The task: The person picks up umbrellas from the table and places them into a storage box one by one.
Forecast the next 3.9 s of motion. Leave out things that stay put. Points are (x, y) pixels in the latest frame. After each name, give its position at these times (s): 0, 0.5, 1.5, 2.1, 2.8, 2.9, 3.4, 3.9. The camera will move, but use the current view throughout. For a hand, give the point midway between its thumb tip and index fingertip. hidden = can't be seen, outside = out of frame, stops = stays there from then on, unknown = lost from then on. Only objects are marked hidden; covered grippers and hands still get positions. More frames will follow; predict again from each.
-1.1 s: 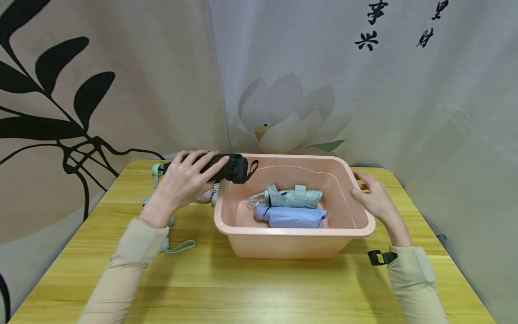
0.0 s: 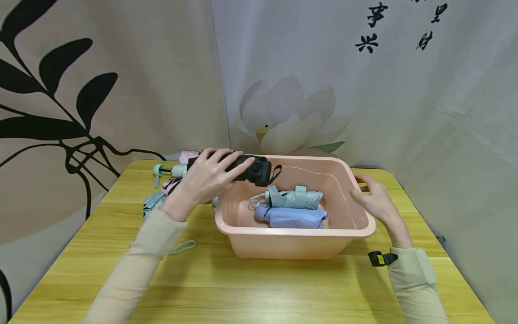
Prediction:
black folded umbrella: (231, 167) (244, 168) (264, 173) (281, 174) (295, 176) (298, 178) (301, 188) (302, 196)
left hand: (242, 170) (255, 172) (274, 178) (294, 176) (304, 180) (306, 182) (307, 192) (306, 196)

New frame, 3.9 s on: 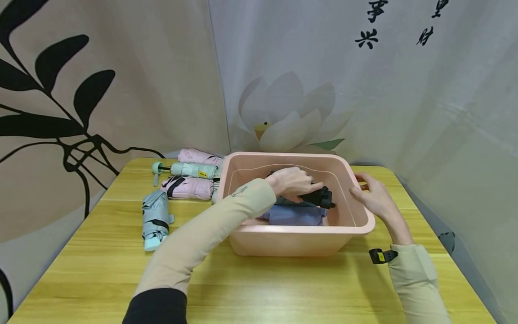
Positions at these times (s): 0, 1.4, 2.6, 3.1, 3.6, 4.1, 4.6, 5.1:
light blue umbrella with black strap: (155, 219) (155, 219) (157, 217) (158, 217) (157, 217) (156, 214) (162, 188) (177, 166)
left hand: (305, 194) (279, 175) (165, 202) (159, 208) (158, 208) (156, 207) (163, 183) (178, 167)

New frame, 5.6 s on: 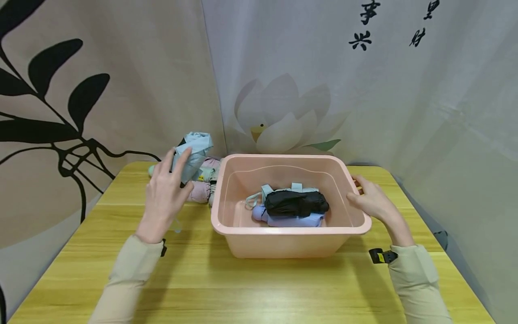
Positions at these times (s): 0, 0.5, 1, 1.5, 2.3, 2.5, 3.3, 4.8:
light blue umbrella with black strap: (189, 161) (209, 159) (233, 158) (257, 160) (288, 165) (294, 169) (303, 183) (298, 184)
left hand: (184, 165) (198, 161) (224, 161) (248, 163) (287, 169) (290, 172) (302, 184) (301, 176)

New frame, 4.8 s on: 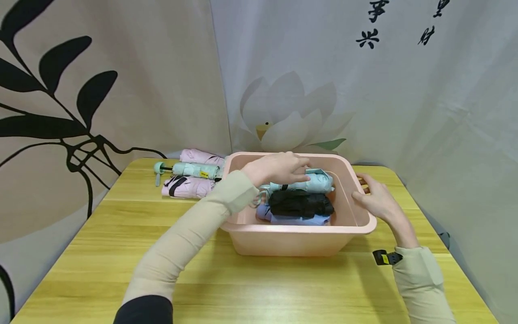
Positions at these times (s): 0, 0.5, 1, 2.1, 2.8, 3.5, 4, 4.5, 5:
left hand: (306, 175) (244, 152) (203, 177) (194, 188) (194, 190) (192, 191) (190, 192) (187, 186) (188, 179)

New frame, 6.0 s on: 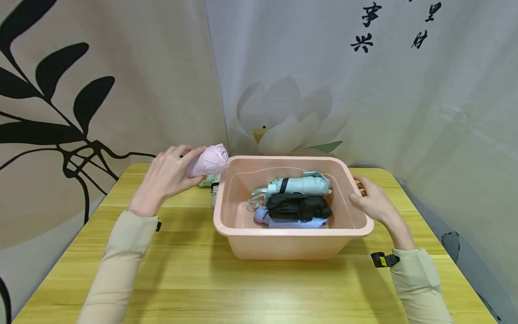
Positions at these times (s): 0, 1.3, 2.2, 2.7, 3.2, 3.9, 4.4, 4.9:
pink umbrella with black strap: (202, 163) (272, 163) (304, 173) (308, 183) (308, 189) (306, 197) stops
left hand: (198, 163) (271, 164) (304, 175) (310, 186) (311, 192) (316, 197) (306, 172) (245, 147)

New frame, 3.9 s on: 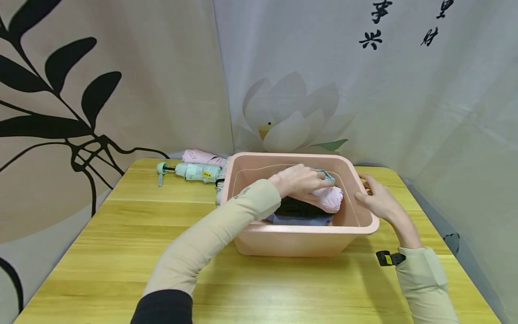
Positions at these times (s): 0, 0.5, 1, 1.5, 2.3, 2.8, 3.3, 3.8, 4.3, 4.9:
left hand: (321, 195) (313, 170) (251, 144) (222, 157) (222, 177) (219, 177) (223, 181) (223, 176) (222, 178) (218, 177)

